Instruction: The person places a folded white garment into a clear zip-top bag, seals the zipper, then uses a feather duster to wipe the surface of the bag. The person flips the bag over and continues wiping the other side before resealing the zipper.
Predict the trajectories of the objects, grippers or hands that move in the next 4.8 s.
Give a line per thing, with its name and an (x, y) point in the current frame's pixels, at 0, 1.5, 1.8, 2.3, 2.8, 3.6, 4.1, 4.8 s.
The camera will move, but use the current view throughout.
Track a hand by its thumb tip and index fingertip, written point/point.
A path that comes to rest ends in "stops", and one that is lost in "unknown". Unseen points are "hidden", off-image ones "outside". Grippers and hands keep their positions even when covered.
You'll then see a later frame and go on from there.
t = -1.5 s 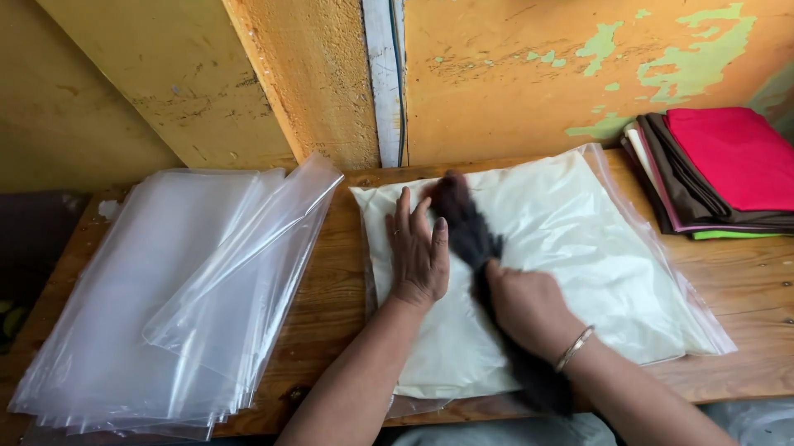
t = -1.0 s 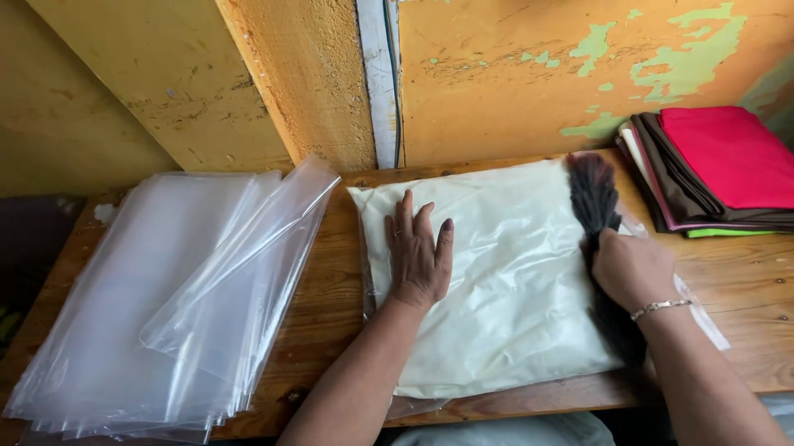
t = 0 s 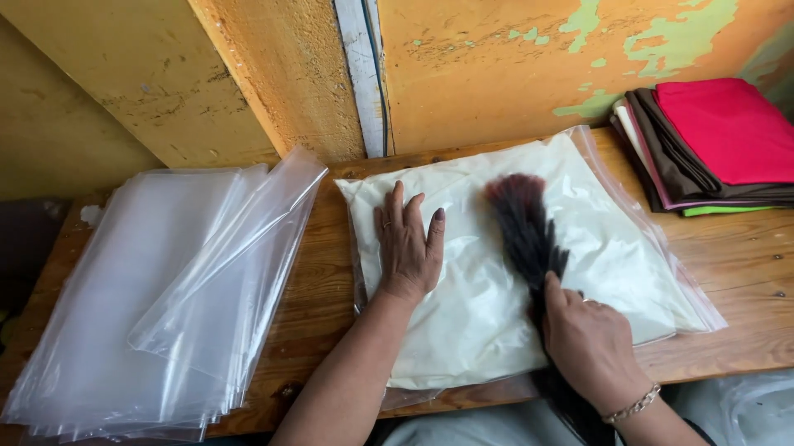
clear zip-top bag with white garment: (519, 260) (519, 260) (519, 260) (515, 272) (517, 273) (618, 172) (538, 235) (516, 247)
black feather duster: (552, 304) (556, 242) (567, 258) (597, 293) (647, 303) (583, 368) (663, 272) (524, 292)
left hand: (438, 215)/(421, 196) (453, 222)/(419, 194) (452, 229)/(424, 207) (456, 202)/(423, 173) (454, 208)/(425, 194) (644, 305)/(637, 280) (547, 322)/(551, 312) (507, 309)/(496, 246)
right hand: (551, 311)/(553, 274) (563, 242)/(561, 242) (566, 253)/(574, 252) (597, 295)/(601, 292) (647, 304)/(649, 302) (595, 276)/(598, 269) (679, 259)/(693, 285) (533, 324)/(535, 276)

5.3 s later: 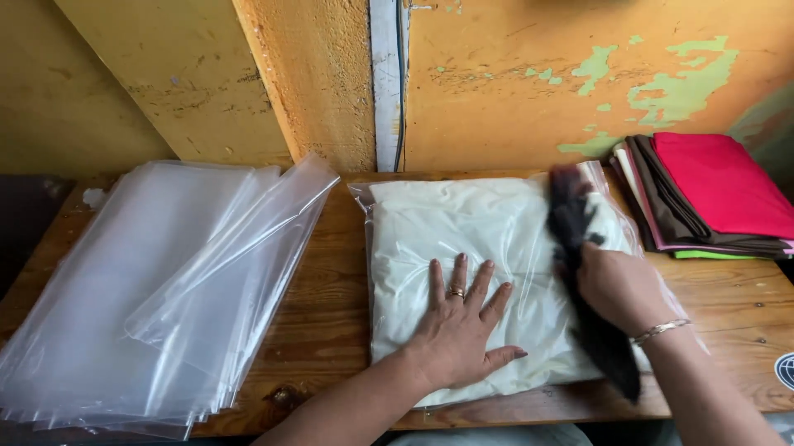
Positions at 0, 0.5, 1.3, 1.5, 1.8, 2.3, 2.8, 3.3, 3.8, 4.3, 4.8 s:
black feather duster: (588, 280) (536, 254) (498, 315) (501, 327) (637, 304) (590, 278) (488, 264) (490, 310) (516, 306) (581, 249) (588, 247)
left hand: (525, 350)/(509, 281) (498, 332)/(476, 258) (498, 334)/(465, 250) (495, 335)/(469, 251) (506, 337)/(483, 255) (508, 343)/(479, 256) (499, 348)/(473, 253) (504, 338)/(479, 253) (513, 334)/(486, 290) (512, 325)/(492, 265) (512, 330)/(491, 272)
right hand: (575, 269)/(583, 271) (542, 242)/(541, 248) (503, 321)/(502, 299) (525, 336)/(517, 306) (622, 295)/(637, 308) (586, 272)/(587, 270) (492, 264)/(495, 264) (504, 325)/(501, 301) (537, 318)/(521, 282) (574, 242)/(577, 246) (582, 241)/(583, 240)

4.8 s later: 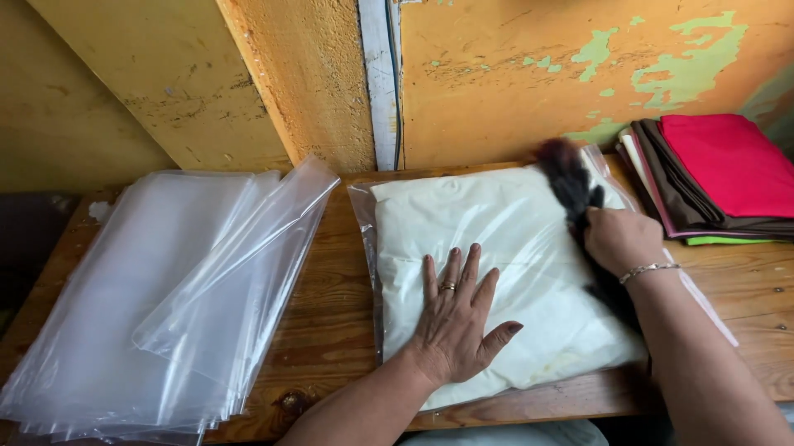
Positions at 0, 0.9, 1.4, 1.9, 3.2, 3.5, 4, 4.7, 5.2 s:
clear zip-top bag with white garment: (524, 273) (524, 273) (522, 293) (527, 288) stops
black feather duster: (595, 238) (653, 303) (596, 179) (477, 329) (567, 240) (488, 320) (624, 313) (497, 331) (524, 304)
left hand: (518, 326)/(495, 267) (496, 358)/(468, 288) (584, 364)/(574, 316) (495, 288)/(459, 221) (507, 300)/(477, 236) (494, 299)/(451, 228) (501, 296)/(463, 228) (494, 296)/(454, 226) (504, 300)/(461, 226)
right hand: (588, 231)/(589, 231) (644, 302)/(666, 284) (594, 210)/(604, 164) (489, 337)/(471, 305) (564, 232)/(546, 208) (500, 316)/(480, 284) (613, 321)/(609, 279) (504, 352)/(485, 308) (514, 290)/(507, 274)

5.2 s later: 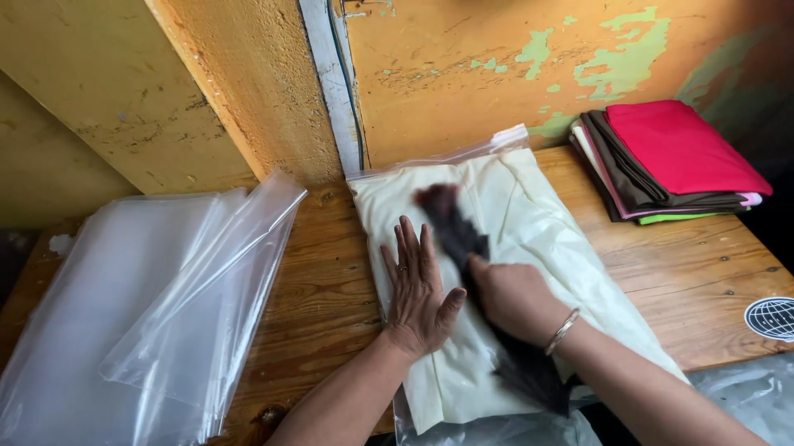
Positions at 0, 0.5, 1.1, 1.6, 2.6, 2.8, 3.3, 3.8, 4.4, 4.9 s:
clear zip-top bag with white garment: (496, 279) (496, 279) (496, 279) (496, 279) (496, 279) (496, 279) (496, 279) (452, 312) (451, 298) (400, 297)
black feather duster: (494, 297) (535, 220) (544, 204) (580, 214) (569, 217) (579, 213) (577, 236) (525, 314) (579, 235) (612, 238)
left hand: (467, 294)/(423, 226) (471, 296)/(427, 228) (473, 299)/(432, 244) (459, 282)/(414, 225) (470, 313)/(431, 254) (450, 290)/(438, 250) (442, 279)/(421, 250) (401, 282)/(398, 285) (483, 331)/(432, 256) (345, 286)/(387, 284)
right hand: (483, 284)/(475, 270) (524, 207)/(518, 206) (523, 201)/(528, 186) (606, 244)/(600, 224) (603, 234)/(587, 221) (598, 227)/(581, 203) (586, 277)/(603, 269) (580, 362)/(557, 339) (602, 284)/(602, 287) (615, 250)/(638, 226)

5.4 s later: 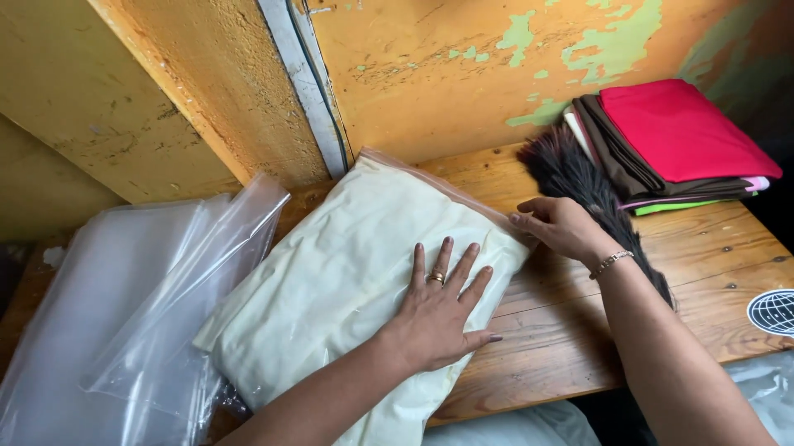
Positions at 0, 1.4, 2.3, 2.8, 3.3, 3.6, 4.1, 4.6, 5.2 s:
clear zip-top bag with white garment: (372, 297) (375, 288) (371, 291) (365, 295) (368, 287) (367, 281) (377, 298) (354, 320) (346, 315)
black feather duster: (605, 217) (588, 212) (589, 199) (564, 209) stops
left hand: (499, 333)/(489, 269) (494, 320)/(484, 258) (470, 295)/(443, 251) (476, 312)/(445, 266) (477, 316)/(446, 264) (473, 313)/(446, 260) (436, 356)/(437, 291) (450, 240)/(424, 202) (452, 236)/(414, 190)
right hand: (513, 216)/(518, 215) (569, 198)/(590, 206) (605, 203)/(614, 201) (461, 189)/(465, 186) (442, 191)/(441, 191) (446, 197)/(461, 207) (466, 221)/(472, 223) (449, 223)/(444, 213) (422, 239)/(402, 202)

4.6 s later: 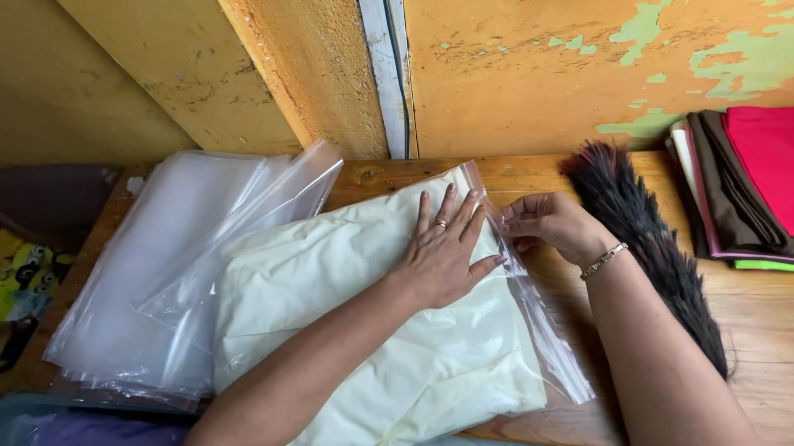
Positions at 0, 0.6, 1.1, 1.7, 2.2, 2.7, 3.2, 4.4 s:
left hand: (502, 257)/(481, 208) (506, 254)/(474, 194) (492, 250)/(471, 216) (493, 256)/(471, 213) (496, 258)/(472, 209) (496, 259)/(472, 209) stops
right hand: (504, 234)/(500, 221) (470, 246)/(457, 201) (495, 236)/(502, 214) (481, 223)/(486, 224) (477, 209)/(477, 214) (483, 208)/(483, 214) (486, 210)/(485, 213) (478, 201)/(477, 207)

